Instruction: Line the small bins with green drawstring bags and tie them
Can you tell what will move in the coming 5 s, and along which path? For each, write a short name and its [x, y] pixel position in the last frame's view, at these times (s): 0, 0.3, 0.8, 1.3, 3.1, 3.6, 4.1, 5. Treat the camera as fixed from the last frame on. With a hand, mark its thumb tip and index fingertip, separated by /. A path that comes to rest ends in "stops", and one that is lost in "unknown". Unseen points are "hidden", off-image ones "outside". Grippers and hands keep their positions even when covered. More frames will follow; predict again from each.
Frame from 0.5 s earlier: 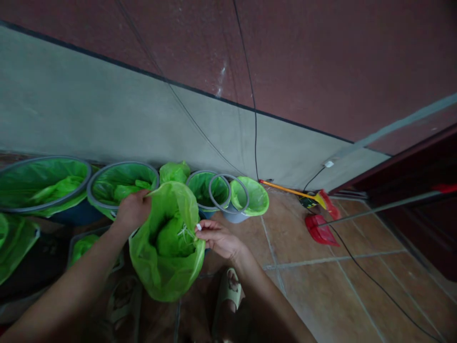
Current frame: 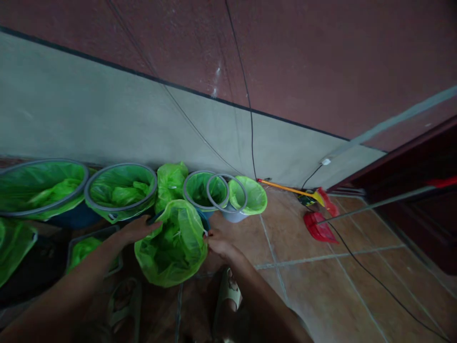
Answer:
left hand: [162, 222]/[152, 220] [146, 243]/[147, 238] [150, 213]/[146, 219] [184, 216]/[187, 193] [185, 227]/[185, 233] [184, 217]/[180, 224] [187, 206]/[185, 217] [191, 217]/[187, 219]
right hand: [198, 241]/[202, 243] [201, 235]/[203, 236] [213, 214]/[215, 212] [201, 217]/[207, 191] [183, 230]/[181, 230] [196, 217]/[195, 220] [205, 211]/[201, 212] [191, 223]/[190, 228]

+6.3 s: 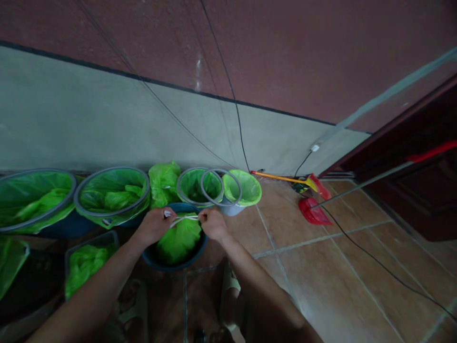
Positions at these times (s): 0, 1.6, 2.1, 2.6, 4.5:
green drawstring bag with contents: [179, 239] [172, 243] [177, 254] [175, 252] [152, 174]
left hand: [176, 215]/[175, 223] [179, 209]/[176, 205] unknown
right hand: [203, 219]/[198, 220] [188, 225]/[179, 218] [183, 231]/[187, 202] [178, 230]/[176, 220] [155, 191]/[158, 187]

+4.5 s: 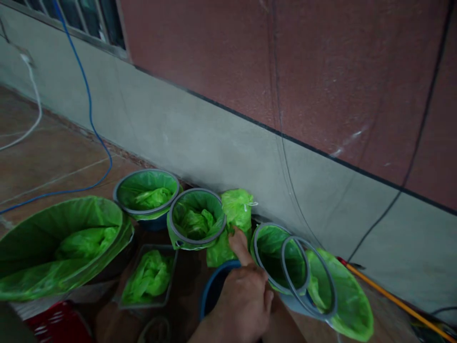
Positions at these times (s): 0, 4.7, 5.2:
left hand: [268, 293]/[269, 288] [170, 281]/[174, 269] outside
right hand: [234, 230]/[236, 225] [373, 315]/[361, 312] unknown

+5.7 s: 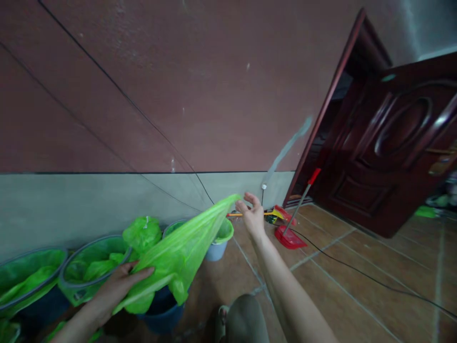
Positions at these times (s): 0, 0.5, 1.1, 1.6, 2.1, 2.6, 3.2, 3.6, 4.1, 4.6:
empty green drawstring bag: [179, 255] [173, 253] [182, 251] [187, 269] [183, 294] [188, 285] [179, 260] [179, 245] [176, 240] [177, 244]
left hand: [155, 265]/[156, 266] [159, 259]/[166, 266] [122, 252]/[120, 240] [171, 246]/[181, 236] [170, 257]/[167, 237] [156, 238]/[163, 232] [118, 249]/[121, 248] [116, 259]/[118, 259] [111, 257]/[115, 255] [107, 257]/[110, 253]
right hand: [239, 200]/[243, 196] [194, 257]/[184, 254] [227, 230]/[220, 225] [206, 242]/[195, 237] [221, 241]/[209, 232] [215, 243]/[202, 232] [235, 241]/[225, 237] [243, 237]/[240, 234] [243, 236]/[236, 233] [228, 284]/[219, 287]

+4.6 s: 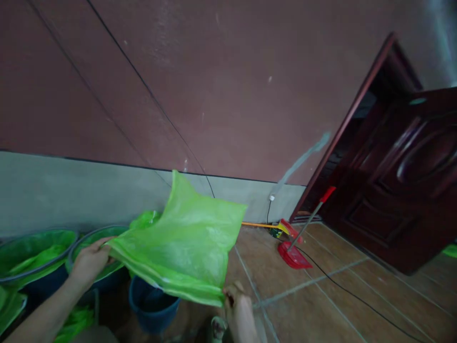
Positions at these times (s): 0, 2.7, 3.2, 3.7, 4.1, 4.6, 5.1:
empty green drawstring bag: [182, 243] [119, 304] [132, 293] [124, 290] [131, 292] [115, 294] [129, 279]
right hand: [228, 292]/[218, 294] [204, 252]/[203, 239] [211, 255]/[206, 256] [217, 232]/[215, 234] [214, 235]/[212, 238] [192, 281]/[189, 269] [173, 280]/[174, 271]

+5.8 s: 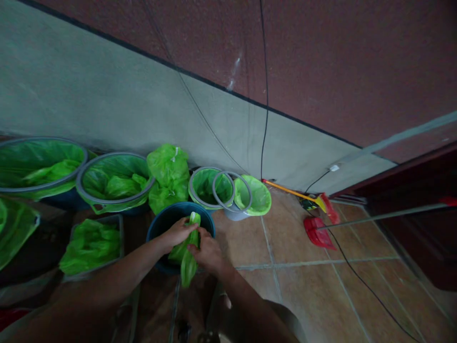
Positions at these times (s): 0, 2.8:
empty green drawstring bag: [186, 250] [186, 236]
left hand: [200, 224]/[196, 226] [155, 216]/[156, 198]
right hand: [190, 247]/[195, 231] [227, 224]/[223, 227]

